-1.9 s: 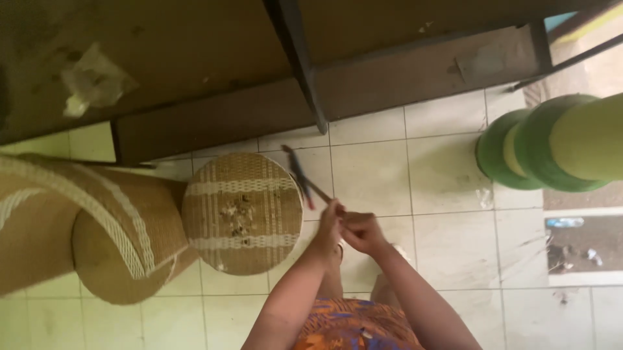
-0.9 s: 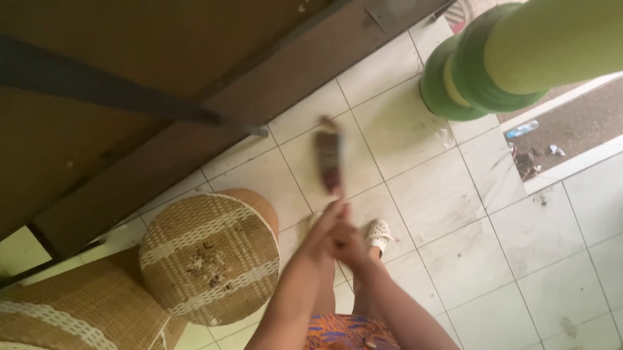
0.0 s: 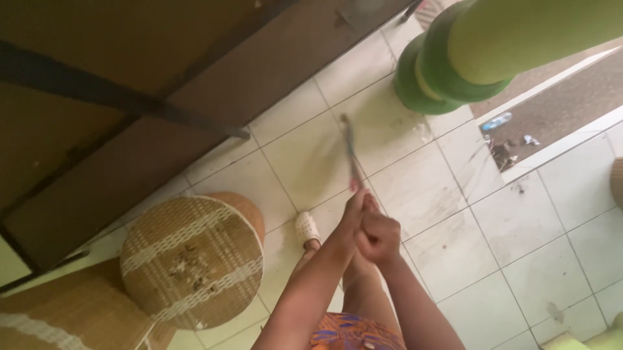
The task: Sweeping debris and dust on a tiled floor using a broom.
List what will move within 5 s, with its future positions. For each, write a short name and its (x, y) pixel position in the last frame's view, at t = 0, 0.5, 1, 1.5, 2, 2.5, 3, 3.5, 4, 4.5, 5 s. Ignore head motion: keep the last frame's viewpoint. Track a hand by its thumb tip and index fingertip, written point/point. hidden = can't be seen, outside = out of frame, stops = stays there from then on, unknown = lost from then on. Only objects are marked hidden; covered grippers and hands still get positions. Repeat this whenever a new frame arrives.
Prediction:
long-handled broom with blue head: (352, 160) (302, 177) (306, 157) (371, 145) (347, 155) (357, 129) (499, 137) (482, 157) (599, 173) (460, 195) (427, 298)
left hand: (322, 205)/(329, 213) (330, 188)/(339, 193) (348, 176)/(352, 185) (387, 176)/(388, 179) (365, 185)/(365, 191) (371, 173)/(372, 184) (478, 174)/(473, 180) (462, 189)/(464, 198) (529, 215)/(523, 221) (397, 189)/(395, 186) (382, 250)/(376, 246)
right hand: (360, 228)/(367, 233) (337, 201)/(335, 203) (361, 209)/(352, 199) (371, 205)/(377, 214) (372, 201)/(374, 210) (414, 200)/(413, 205) (529, 180)/(533, 191) (530, 201)/(540, 211) outside/(615, 223) (488, 192)/(479, 190) (455, 258)/(448, 258)

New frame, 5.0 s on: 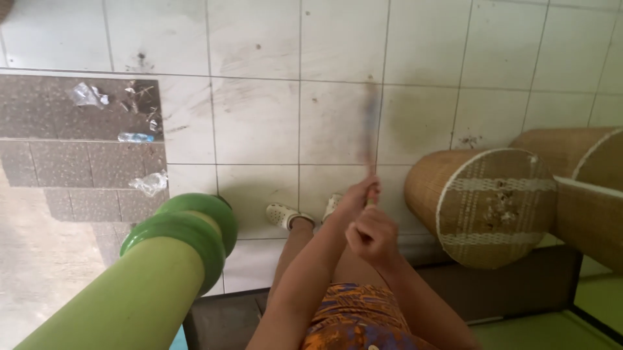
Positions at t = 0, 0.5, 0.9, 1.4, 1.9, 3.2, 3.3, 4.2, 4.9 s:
long-handled broom with blue head: (371, 136) (280, 144) (448, 141) (401, 129) (330, 79) (365, 26) (420, 13) outside (184, 12)
left hand: (366, 176)/(370, 183) (304, 183)/(305, 187) (417, 184)/(414, 189) (389, 191)/(390, 184) (321, 135)/(322, 140) (375, 88)/(379, 91) (426, 89)/(429, 90) outside/(414, 5) (260, 42)/(264, 43)
right hand: (357, 222)/(368, 235) (357, 226)/(371, 228) (435, 209)/(446, 216) (440, 217)/(451, 224) (341, 141)/(353, 143) (468, 74)/(479, 80) (524, 78)/(538, 84) outside outside

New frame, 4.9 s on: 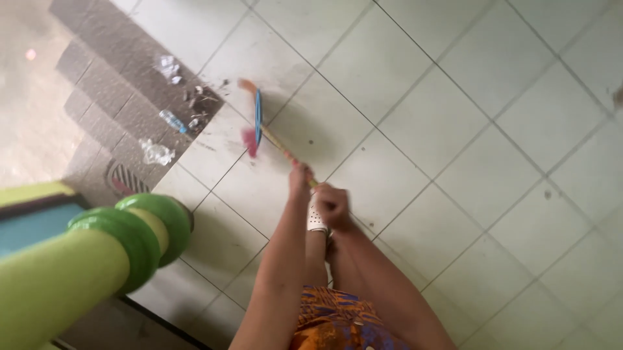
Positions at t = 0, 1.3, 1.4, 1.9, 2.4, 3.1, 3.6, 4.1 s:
long-handled broom with blue head: (263, 130) (236, 150) (183, 150) (180, 107) (49, 157) (72, 168) (111, 198) (213, 312)
left hand: (305, 164)/(307, 167) (259, 192)/(257, 197) (227, 190)/(226, 196) (229, 163)/(230, 170) (154, 157)/(159, 157) (158, 146)/(162, 145) (182, 165)/(187, 166) (237, 246)/(238, 241)
right hand: (320, 197)/(327, 205) (170, 214)/(171, 221) (167, 218)/(169, 223) (129, 201)/(129, 210) (70, 199)/(70, 199) (96, 174)/(97, 171) (129, 208)/(128, 204) (194, 261)/(197, 260)

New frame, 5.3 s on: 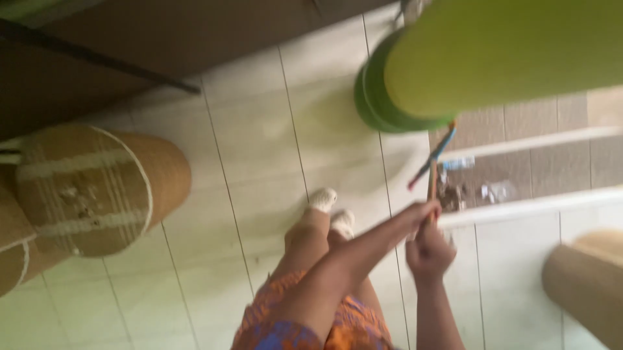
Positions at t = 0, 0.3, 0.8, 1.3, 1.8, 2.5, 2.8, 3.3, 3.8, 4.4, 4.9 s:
long-handled broom with blue head: (433, 165) (348, 164) (204, 95) (306, 26) (348, 20) outside outside outside outside outside outside
left hand: (438, 210)/(435, 214) (377, 194)/(373, 197) (273, 120)/(271, 124) (332, 80)/(328, 89) (370, 80)/(369, 83) (382, 50)/(379, 54) (356, 45)/(356, 48) (377, 21)/(375, 27) (379, 30)/(376, 38) (402, 18)/(399, 24) outside
right hand: (418, 238)/(421, 244) (352, 218)/(358, 225) (241, 144)/(250, 147) (309, 87)/(315, 87) (346, 65)/(341, 67) (353, 6)/(352, 21) outside outside outside outside outside

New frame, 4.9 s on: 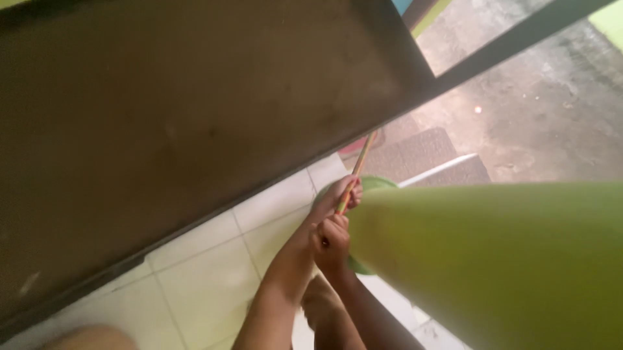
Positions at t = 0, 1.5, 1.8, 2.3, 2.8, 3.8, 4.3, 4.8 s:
long-handled broom with blue head: (356, 172) outside outside outside outside outside outside outside
left hand: (358, 182)/(361, 190) outside outside outside outside outside outside outside
right hand: (316, 230)/(326, 242) outside outside outside outside outside outside outside

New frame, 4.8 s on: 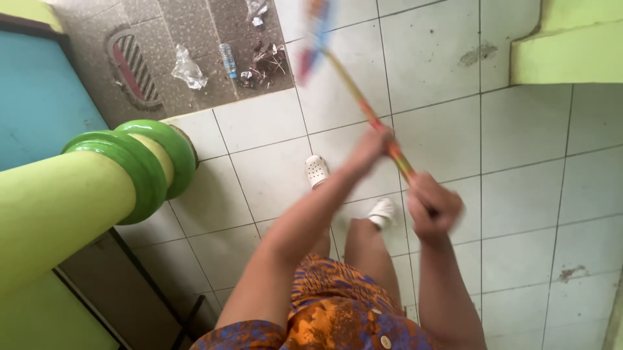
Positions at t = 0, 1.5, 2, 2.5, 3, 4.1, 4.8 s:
long-handled broom with blue head: (349, 83) (200, 68) (205, 95) (185, 85) (146, 52) (549, 91) outside
left hand: (389, 133)/(392, 139) (256, 131)/(258, 138) (228, 139)/(230, 149) (228, 143)/(229, 148) (220, 123)/(224, 124) (486, 135)/(478, 142) (529, 64)/(528, 69)
right hand: (416, 195)/(412, 193) (242, 177)/(245, 193) (180, 167)/(188, 177) (161, 195)/(166, 208) (201, 174)/(212, 188) (508, 134)/(521, 146) (618, 31)/outside

